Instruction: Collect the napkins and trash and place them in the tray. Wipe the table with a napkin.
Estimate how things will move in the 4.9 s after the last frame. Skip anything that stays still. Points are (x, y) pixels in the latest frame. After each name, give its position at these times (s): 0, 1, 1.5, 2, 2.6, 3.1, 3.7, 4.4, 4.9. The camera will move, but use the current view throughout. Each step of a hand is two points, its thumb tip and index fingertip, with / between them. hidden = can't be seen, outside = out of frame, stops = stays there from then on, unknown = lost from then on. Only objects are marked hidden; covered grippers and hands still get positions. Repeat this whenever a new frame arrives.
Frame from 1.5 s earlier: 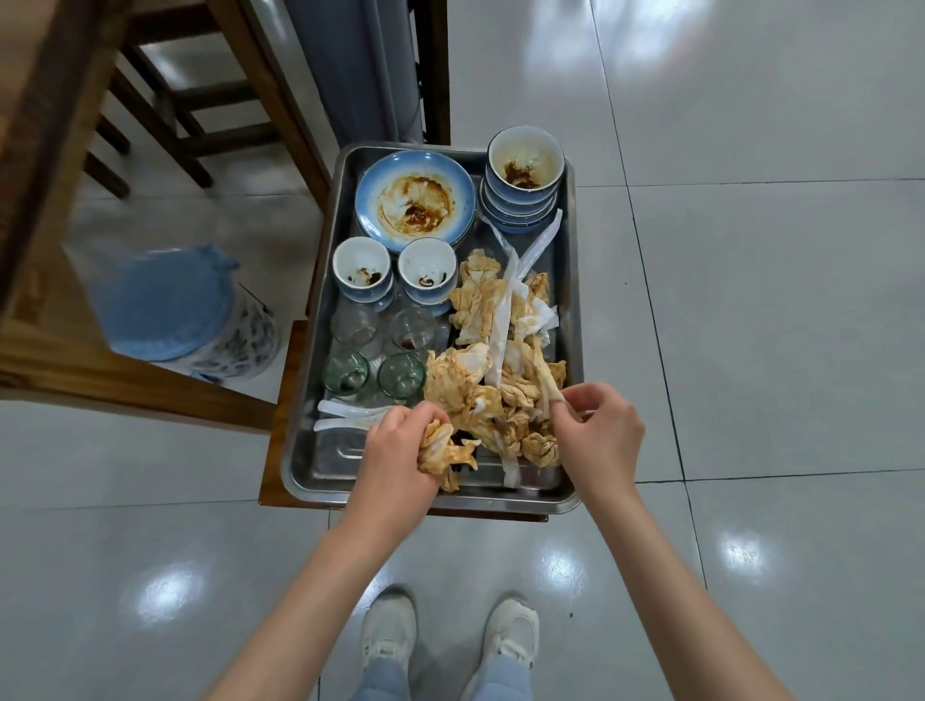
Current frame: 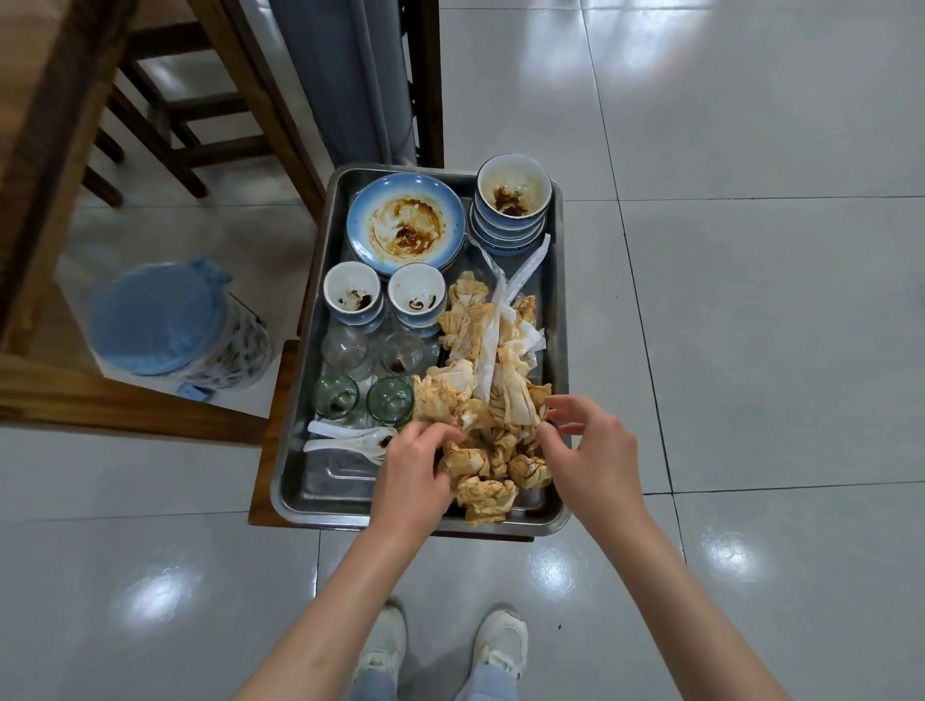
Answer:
left hand: (440, 467)/(462, 438) outside outside outside outside outside outside outside outside
right hand: (537, 419)/(538, 400) outside outside outside outside outside outside outside outside

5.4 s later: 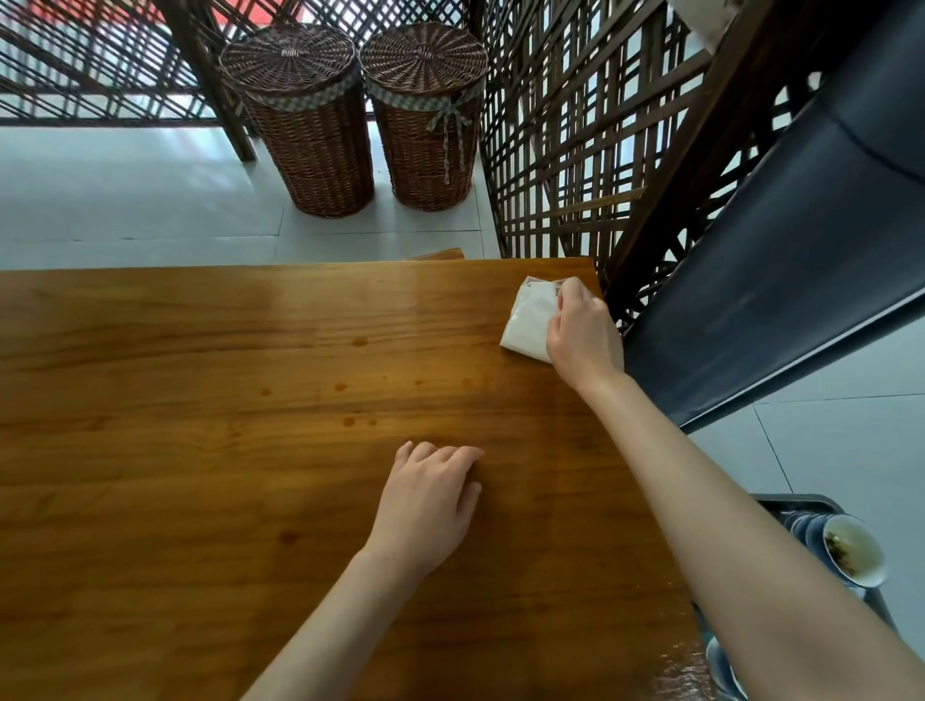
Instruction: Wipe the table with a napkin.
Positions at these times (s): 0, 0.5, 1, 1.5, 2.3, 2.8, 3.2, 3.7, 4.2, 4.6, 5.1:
white paper napkin: hidden hidden (554, 295) (603, 296) (546, 424) (550, 424) (546, 427) (539, 417) (528, 420) (537, 411) (472, 384)
left hand: (479, 468)/(485, 435) (513, 376)/(536, 325) (526, 381)/(549, 338) (535, 382)/(554, 343) (431, 448)/(431, 402) (425, 462)/(423, 416) (424, 468)/(420, 420) (401, 475)/(396, 427) (369, 481)/(366, 432) (347, 469)/(306, 412) (348, 493)/(287, 418)
right hand: (561, 308)/(558, 300) (561, 311)/(550, 307) (571, 292)/(567, 297) (637, 286)/(634, 277) (544, 418)/(553, 388) (552, 435)/(559, 427) (556, 417)/(585, 367) (547, 408)/(550, 402) (526, 408)/(536, 430) (530, 413)/(540, 407) (459, 390)/(464, 395)

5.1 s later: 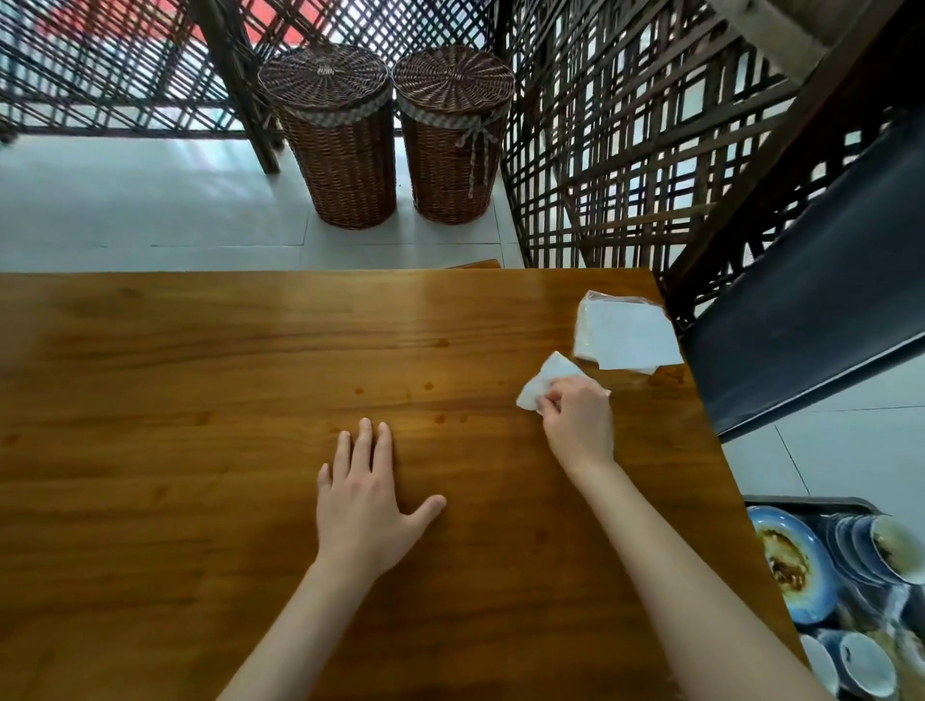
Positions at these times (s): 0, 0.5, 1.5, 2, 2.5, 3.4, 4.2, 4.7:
white paper napkin: (552, 383) (481, 378) (408, 386) (446, 362) (432, 366) (330, 407) (402, 469) (383, 525)
left hand: (446, 484)/(382, 412) (441, 484)/(380, 412) (428, 528)/(376, 457) (429, 526)/(376, 462) (426, 524)/(370, 449) (317, 439)/(296, 396) (361, 589)/(306, 503) (361, 598)/(305, 507)
right hand: (541, 388)/(543, 394) (480, 378)/(487, 384) (412, 393)/(415, 401) (450, 366)/(443, 375) (442, 368)/(436, 371) (339, 405)/(327, 410) (401, 468)/(395, 459) (385, 528)/(374, 523)

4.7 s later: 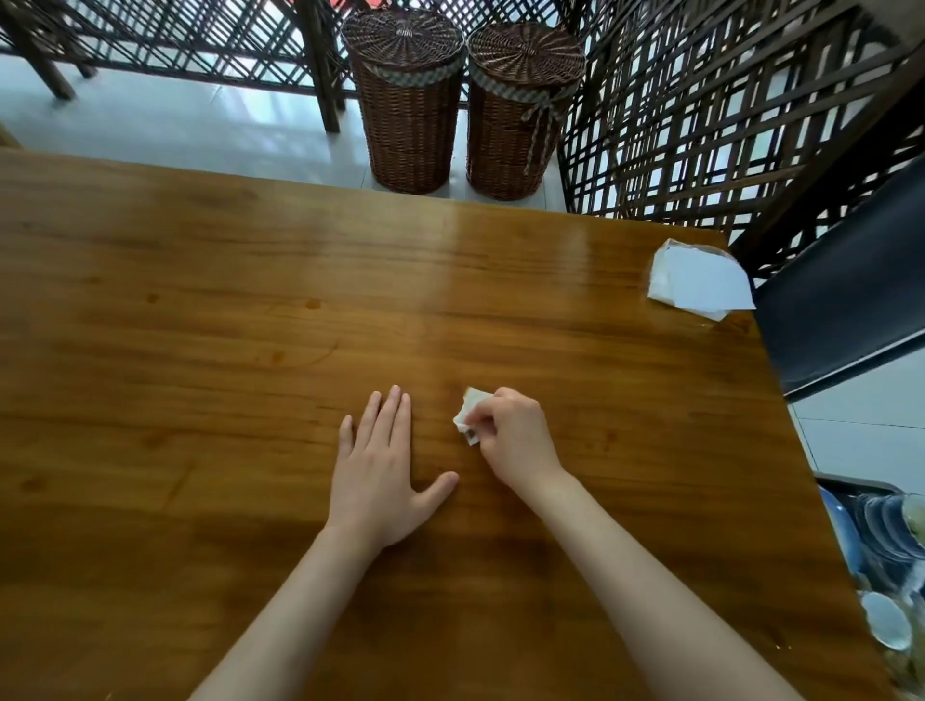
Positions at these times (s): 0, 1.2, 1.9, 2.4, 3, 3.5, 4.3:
white paper napkin: (473, 413) (480, 297) (512, 302) (545, 364) (531, 457) (550, 446) (624, 435)
left hand: (457, 463)/(405, 389) (458, 372)/(432, 300) (456, 376)/(432, 301) (493, 428)/(465, 343) (567, 540)/(513, 446) (573, 547)/(509, 444) (573, 551)/(510, 446)
right hand: (475, 415)/(464, 412) (488, 298)/(479, 296) (515, 306)/(508, 298) (554, 372)/(543, 356) (531, 469)/(518, 462) (567, 449)/(552, 452) (636, 439)/(621, 439)

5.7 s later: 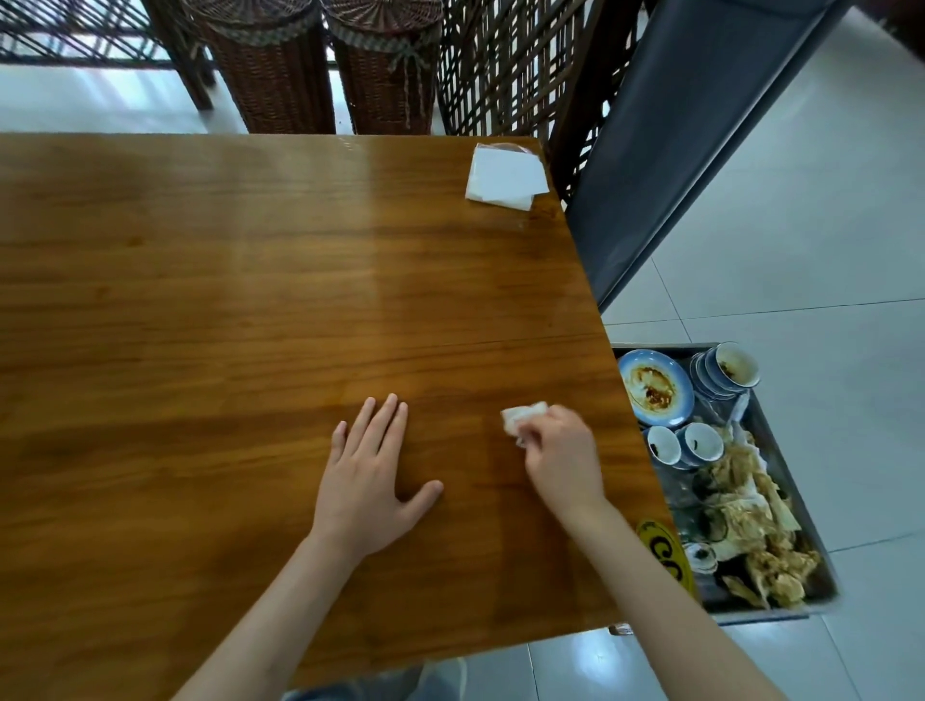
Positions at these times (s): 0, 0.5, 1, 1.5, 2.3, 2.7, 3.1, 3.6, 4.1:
white paper napkin: (522, 421) (569, 412) (507, 441) (462, 479) (346, 502) (292, 464) (345, 374) (366, 356) (300, 375)
left hand: (446, 473)/(405, 396) (445, 473)/(403, 397) (439, 468)/(403, 395) (398, 504)/(370, 430) (227, 548)/(220, 472) (249, 476)/(232, 412) (274, 393)/(259, 340) (239, 386)/(222, 333) (240, 392)/(213, 336)
right hand: (525, 429)/(513, 426) (567, 417)/(563, 409) (506, 451)/(495, 440) (457, 491)/(446, 476) (339, 509)/(337, 489) (293, 473)/(286, 460) (353, 392)/(345, 384) (363, 367)/(356, 360) (298, 386)/(295, 374)

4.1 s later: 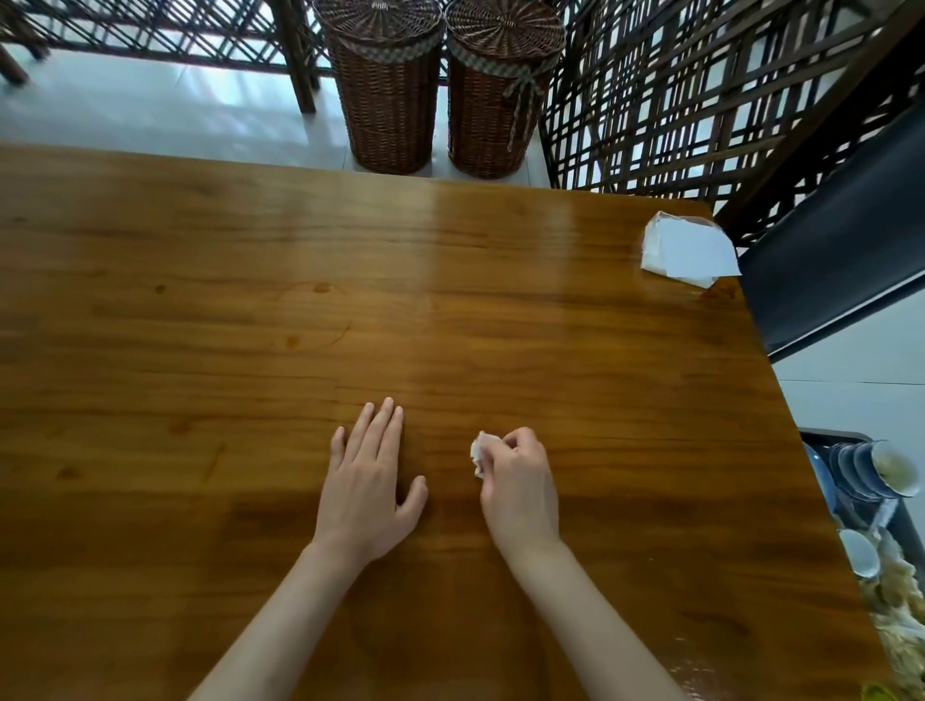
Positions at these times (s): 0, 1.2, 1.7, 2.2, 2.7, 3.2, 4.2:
white paper napkin: (483, 452) (417, 389) (447, 382) (472, 345) (480, 331) (523, 297) (311, 289)
left hand: (427, 465)/(402, 401) (401, 420)/(380, 360) (400, 417)/(380, 359) (406, 374)/(392, 319) (415, 352)/(406, 303) (414, 350)/(406, 303) (280, 368)/(236, 304)
right hand: (482, 465)/(477, 450) (428, 382)/(421, 378) (454, 381)/(450, 376) (483, 340)/(481, 335) (489, 332)/(485, 328) (534, 292)/(532, 291) (317, 278)/(319, 281)

